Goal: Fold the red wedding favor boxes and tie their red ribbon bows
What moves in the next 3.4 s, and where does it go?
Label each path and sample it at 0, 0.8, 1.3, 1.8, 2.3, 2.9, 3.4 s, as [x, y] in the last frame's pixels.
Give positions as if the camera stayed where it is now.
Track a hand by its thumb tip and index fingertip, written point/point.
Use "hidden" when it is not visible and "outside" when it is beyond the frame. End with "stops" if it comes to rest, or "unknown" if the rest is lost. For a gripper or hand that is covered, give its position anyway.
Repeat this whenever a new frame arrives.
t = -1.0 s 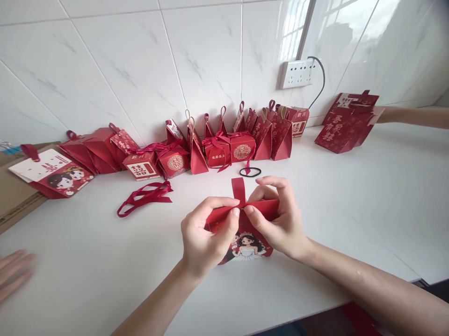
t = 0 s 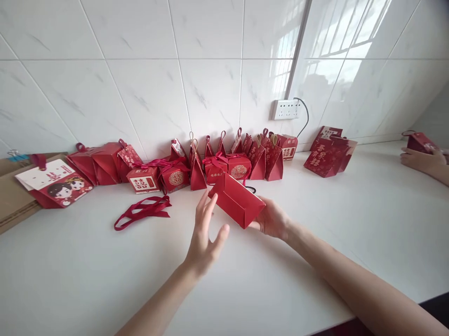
red favor box with bride and groom picture: [237, 200] [257, 213] [255, 214] [246, 213] [237, 216] [242, 215] [240, 213]
left hand: [224, 222]/[216, 194] [246, 246]/[245, 225] [243, 242]/[245, 236] [235, 231]/[235, 217] [224, 218]/[223, 214] [240, 236]/[224, 197] [241, 236]/[224, 200]
right hand: [248, 200]/[243, 200] [246, 202]/[239, 208] [245, 206]/[236, 205] [237, 205]/[235, 213] [239, 208]/[235, 217] [237, 206]/[228, 208] [237, 205]/[226, 209]

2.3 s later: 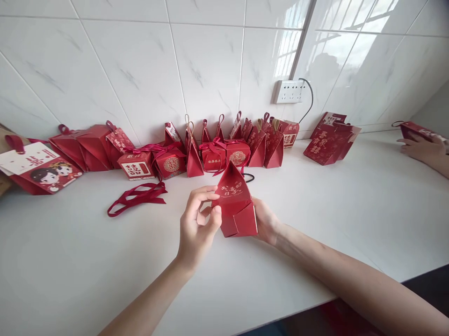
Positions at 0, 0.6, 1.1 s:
left hand: [221, 204]/[220, 201] [238, 222]/[222, 182] [239, 222]/[222, 185]
right hand: [237, 195]/[233, 204] [235, 193]/[225, 195] [235, 192]/[223, 196]

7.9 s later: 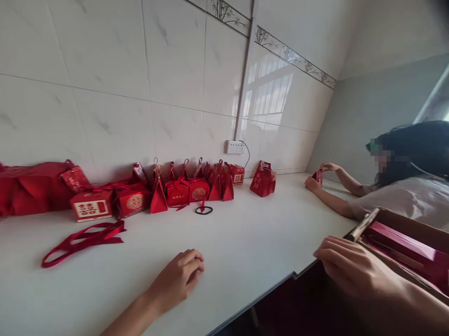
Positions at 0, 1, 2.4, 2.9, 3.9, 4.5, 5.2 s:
red favor box with ribbon bow: [93, 204] [93, 204] [92, 200] [172, 233] [170, 239] stops
left hand: [193, 268]/[202, 274] outside [98, 208]/[70, 198] [154, 250]/[152, 213] [159, 242]/[160, 227] [162, 250]/[168, 233] [161, 241]/[162, 237]
right hand: [301, 255]/[296, 259] [179, 236]/[180, 241] [181, 243]/[175, 248] [197, 211]/[186, 217] [180, 227]/[195, 238] [187, 222]/[193, 234] [174, 257]/[177, 220]

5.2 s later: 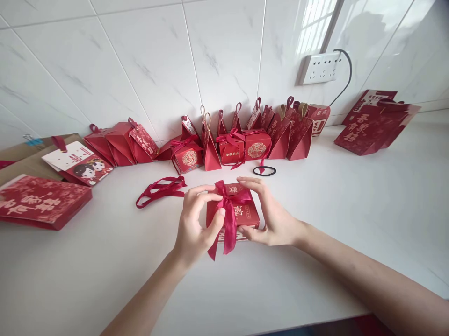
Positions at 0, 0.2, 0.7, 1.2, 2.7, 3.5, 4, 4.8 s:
red favor box with ribbon bow: [232, 212] [231, 212] [232, 212] [232, 213] [238, 206] [131, 164] [102, 185] hidden
left hand: [221, 207]/[220, 202] [223, 207]/[222, 201] [220, 205]/[222, 209] [208, 199]/[208, 203] [235, 232]/[226, 187] [149, 174]/[99, 172] [128, 190]/[69, 193] [246, 200]/[244, 181]
right hand: [238, 228]/[238, 186] [235, 232]/[236, 188] [235, 233]/[233, 192] [235, 230]/[233, 192] [246, 217]/[245, 176] [243, 200]/[240, 188] [243, 201]/[238, 188] [298, 164]/[293, 162]

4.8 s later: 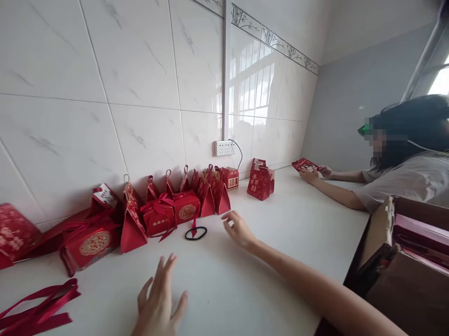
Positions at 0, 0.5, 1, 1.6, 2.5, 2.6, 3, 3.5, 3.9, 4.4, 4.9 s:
red floral favor box with loop handle: [260, 183] [260, 183] [241, 209] [161, 321] [156, 334] outside outside outside outside outside outside
left hand: [178, 286]/[176, 258] [173, 282]/[167, 259] [174, 281]/[169, 259] [155, 302]/[151, 305] [155, 292]/[153, 276] [156, 288]/[157, 284] [159, 286]/[161, 292] [155, 293]/[152, 307] [156, 301]/[152, 312] [160, 301]/[162, 298] [163, 305]/[166, 297]
right hand: [225, 223]/[221, 222] [263, 183]/[269, 177] unknown

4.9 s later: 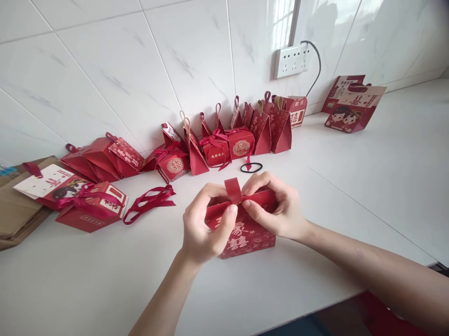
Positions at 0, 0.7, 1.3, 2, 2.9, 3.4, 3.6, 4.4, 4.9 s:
left hand: [235, 203]/[237, 198] [232, 202]/[229, 192] [233, 204]/[232, 211] [232, 205]/[233, 210] [233, 202]/[234, 208] [233, 203]/[232, 209] [233, 202]/[231, 208] [237, 197]/[235, 205] [236, 196]/[235, 207]

